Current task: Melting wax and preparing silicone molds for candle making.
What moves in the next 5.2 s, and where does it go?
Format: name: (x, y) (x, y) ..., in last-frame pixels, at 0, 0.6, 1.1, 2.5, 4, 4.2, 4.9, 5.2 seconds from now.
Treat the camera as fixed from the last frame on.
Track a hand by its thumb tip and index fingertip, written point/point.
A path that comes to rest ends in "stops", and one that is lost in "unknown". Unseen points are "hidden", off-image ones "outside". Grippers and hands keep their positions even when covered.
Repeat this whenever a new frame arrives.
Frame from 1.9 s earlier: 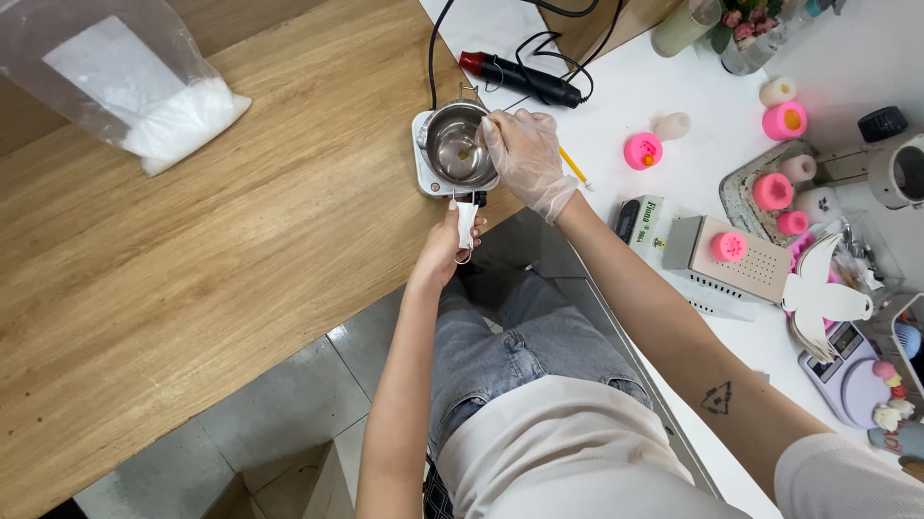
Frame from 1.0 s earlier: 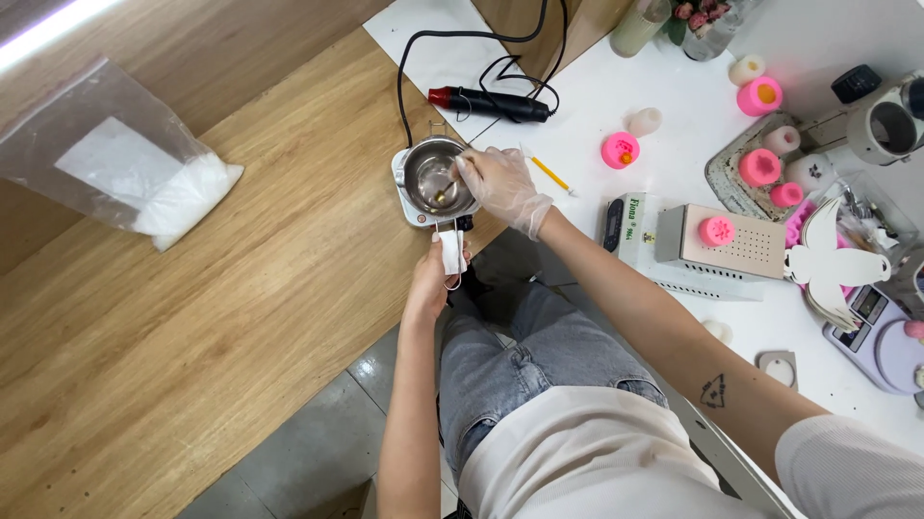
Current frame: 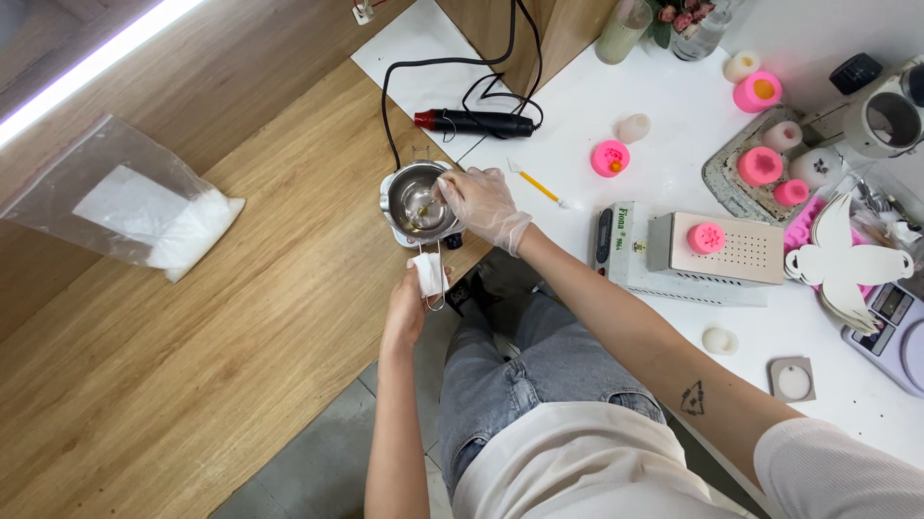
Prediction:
steel melting pot with wire handle: (424, 202) (418, 203) (448, 198) (690, 171) (681, 189) stops
gold stirring spoon: (430, 205) (423, 201) (493, 168) (739, 177) (741, 192) stops
folded white tissue: (429, 274) (429, 278) (453, 272) (657, 239) (643, 254) stops
left hand: (410, 262)/(440, 263) (430, 269)/(446, 273) (456, 266)/(467, 278) (667, 237)/(651, 261) (640, 258)/(632, 265) stops
right hand: (442, 186)/(441, 197) (438, 180)/(438, 189) (528, 148)/(509, 163) (812, 184)/(775, 191) (791, 198)/(755, 203) stops

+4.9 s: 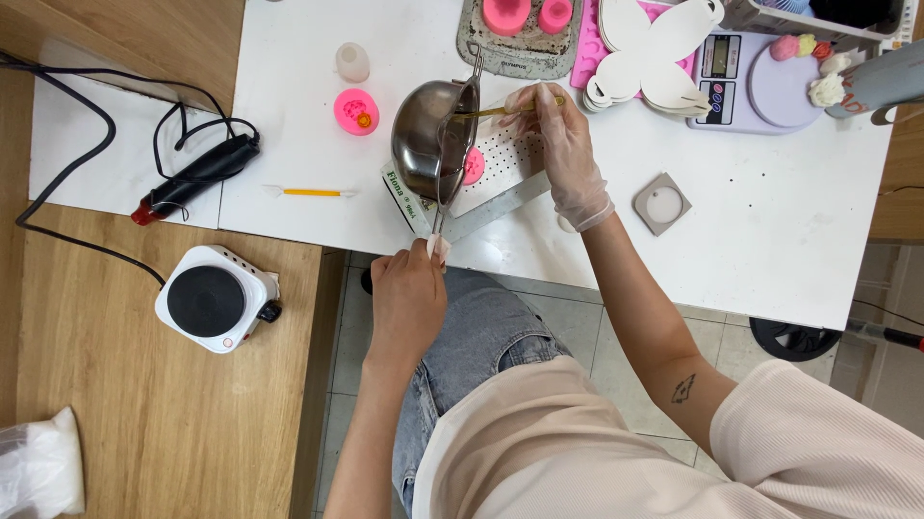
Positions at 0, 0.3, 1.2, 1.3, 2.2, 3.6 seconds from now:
steel melting pot with wire handle: (435, 140) (436, 138) (440, 138) (440, 139) (415, 130) (189, 324)
gold stirring spoon: (489, 111) (489, 111) (492, 113) (492, 113) (476, 108) (216, 318)
folded white tissue: (437, 247) (438, 246) (437, 246) (437, 246) (426, 236) (274, 346)
left hand: (435, 258)/(435, 262) (434, 257)/(433, 260) (433, 259)/(431, 263) (434, 259)/(432, 263) (426, 236)/(440, 265) (270, 342)/(295, 341)
right hand: (546, 87)/(517, 108) (547, 88)/(518, 107) (549, 91)/(521, 110) (549, 90)/(521, 107) (547, 80)/(518, 100) (233, 318)/(227, 309)

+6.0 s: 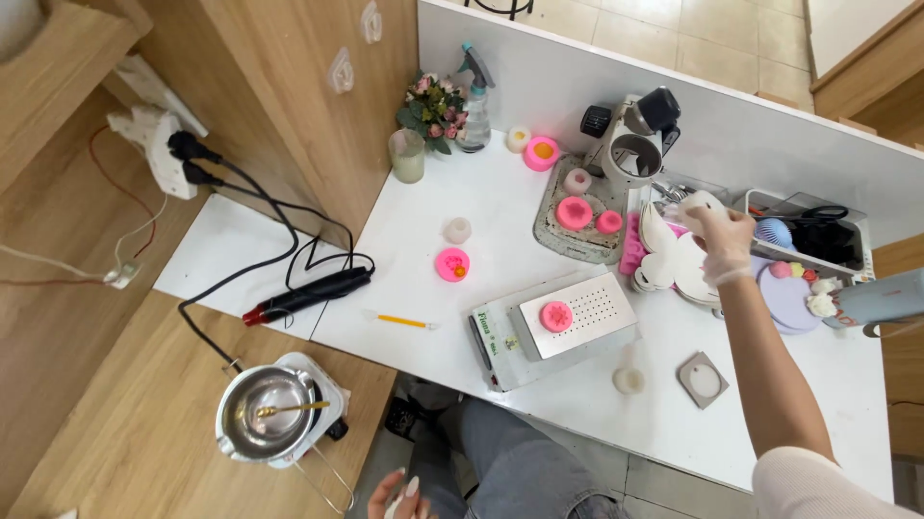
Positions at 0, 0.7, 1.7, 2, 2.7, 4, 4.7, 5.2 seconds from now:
folded white tissue: hidden (422, 498) (391, 511) (408, 498) (411, 489) (369, 479) (222, 495) (226, 462)
round white silicone mold: (702, 211) (573, 315) (438, 501) (442, 490) (448, 471) (409, 472) (278, 488) (274, 465)
right hand: (690, 208)/(714, 208) (560, 347)/(590, 290) outside/(437, 456) outside/(437, 455) (459, 467)/(443, 429) (386, 455)/(393, 437) (259, 449)/(272, 458) (266, 423)/(273, 425)

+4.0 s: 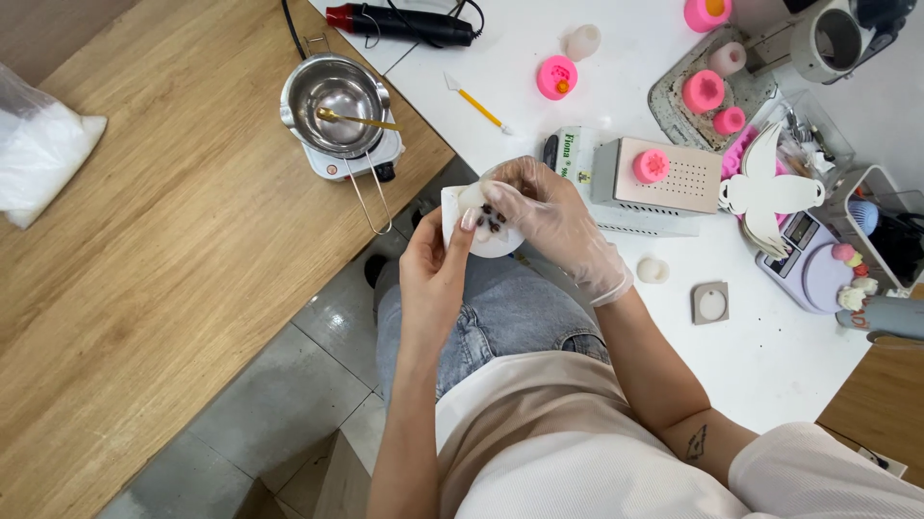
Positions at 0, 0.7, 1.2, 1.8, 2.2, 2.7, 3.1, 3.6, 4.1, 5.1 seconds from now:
folded white tissue: (453, 211) (322, 152) (323, 133) (313, 122) (317, 114) (337, 96) (328, 85) (321, 56) (299, 51) (275, 74)
round white silicone mold: (492, 221) (372, 170) (371, 156) (360, 137) (363, 137) (384, 135) (380, 114) (365, 68) (336, 38) (315, 62)
white wax flower: hidden hidden (369, 153) (359, 134) (361, 134) (382, 139) (377, 127) (372, 88) (353, 58) (369, 88)
left hand: (465, 219)/(465, 202) (324, 160)/(353, 157) (318, 138)/(358, 148) (314, 132)/(351, 130) (316, 128)/(353, 124) (330, 106)/(369, 121) (323, 95)/(363, 100) (327, 63)/(343, 55) (317, 58)/(309, 41) (293, 77)/(286, 65)
right hand: (492, 188)/(489, 186) (381, 120)/(378, 143) (388, 105)/(379, 120) (380, 78)/(357, 112) (383, 114)/(372, 119) (398, 133)/(383, 104) (398, 117)/(385, 78) (383, 83)/(366, 41) (359, 42)/outside (392, 108)/(383, 89)

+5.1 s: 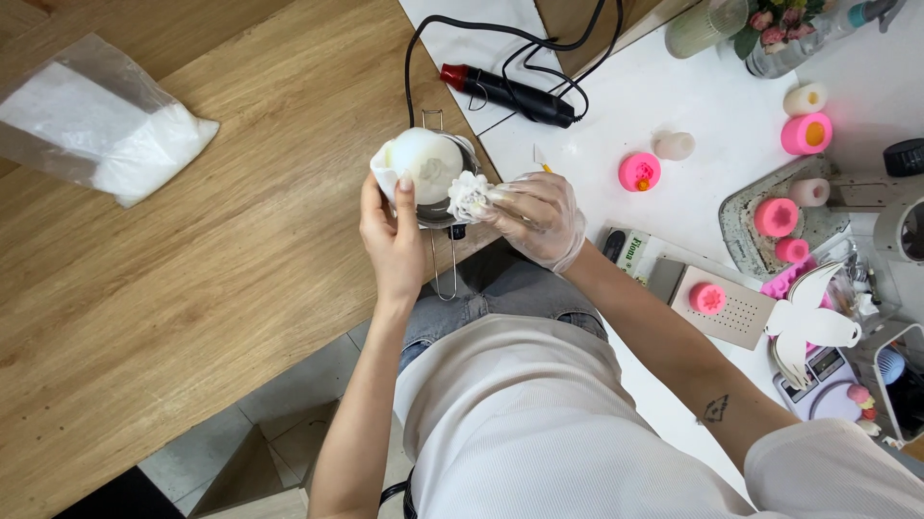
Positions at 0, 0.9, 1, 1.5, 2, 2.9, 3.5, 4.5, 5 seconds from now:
folded white tissue: (384, 170) (321, 241) (318, 241) (336, 227) (378, 209) (360, 214) (370, 216) (411, 209) (413, 206)
round white silicone mold: (424, 164) (362, 233) (360, 234) (380, 225) (422, 214) (405, 211) (416, 212) (451, 207) (451, 208)
white wax flower: (469, 198) (440, 174) (437, 175) (438, 181) (438, 181) (438, 181) (438, 181) hidden hidden
yellow sculpting tool with white tips: (544, 164) (544, 164) (544, 164) (544, 164) (544, 164) (554, 173) (560, 184) (511, 221) (499, 218)
left hand: (402, 181)/(394, 156) (331, 248)/(346, 233) (330, 249)/(346, 233) (347, 236)/(362, 220) (386, 217)/(411, 204) (372, 218)/(390, 208) (380, 217)/(397, 209) (418, 208)/(428, 199) (422, 212)/(426, 217)
right hand: (484, 213)/(485, 211) (440, 190)/(450, 175) (433, 189)/(445, 173) (459, 186)/(459, 173) (458, 219)/(455, 182) (555, 186)/(558, 177) (561, 190)/(566, 178) (511, 231)/(505, 210) (509, 229)/(500, 215)

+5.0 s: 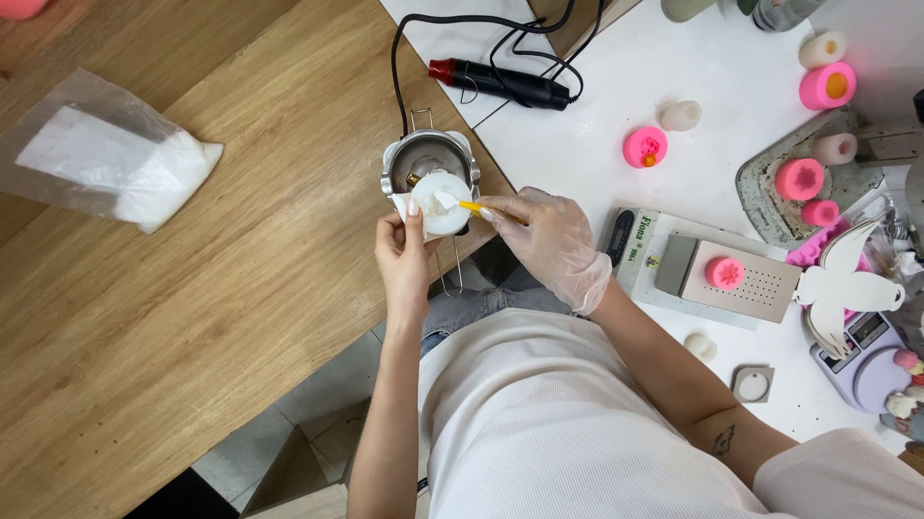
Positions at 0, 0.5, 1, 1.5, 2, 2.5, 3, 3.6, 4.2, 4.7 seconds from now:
folded white tissue: (403, 205) (405, 195) (404, 190) (402, 185) (410, 180) (418, 176) (413, 173) (402, 166) (417, 164) (416, 176)
yellow sculpting tool with white tips: (479, 208) (481, 205) (481, 201) (484, 202) (485, 196) (485, 189) (483, 179) (485, 176) (469, 175) (472, 178)
left hand: (411, 210)/(417, 214) (408, 201)/(420, 203) (406, 196)/(421, 194) (406, 192)/(421, 195) (415, 186)/(424, 199) (421, 185)/(428, 196) (416, 180)/(424, 189) (403, 172)/(415, 183) (420, 169)/(425, 185) (416, 181)/(422, 190)
right hand: (492, 218)/(483, 204) (496, 218)/(484, 203) (493, 211)/(485, 196) (496, 211)/(490, 197) (506, 210)/(490, 187) (507, 203)/(493, 180) (504, 187)/(493, 175) (510, 192)/(496, 176) (498, 187)/(479, 164) (491, 183)/(484, 176)

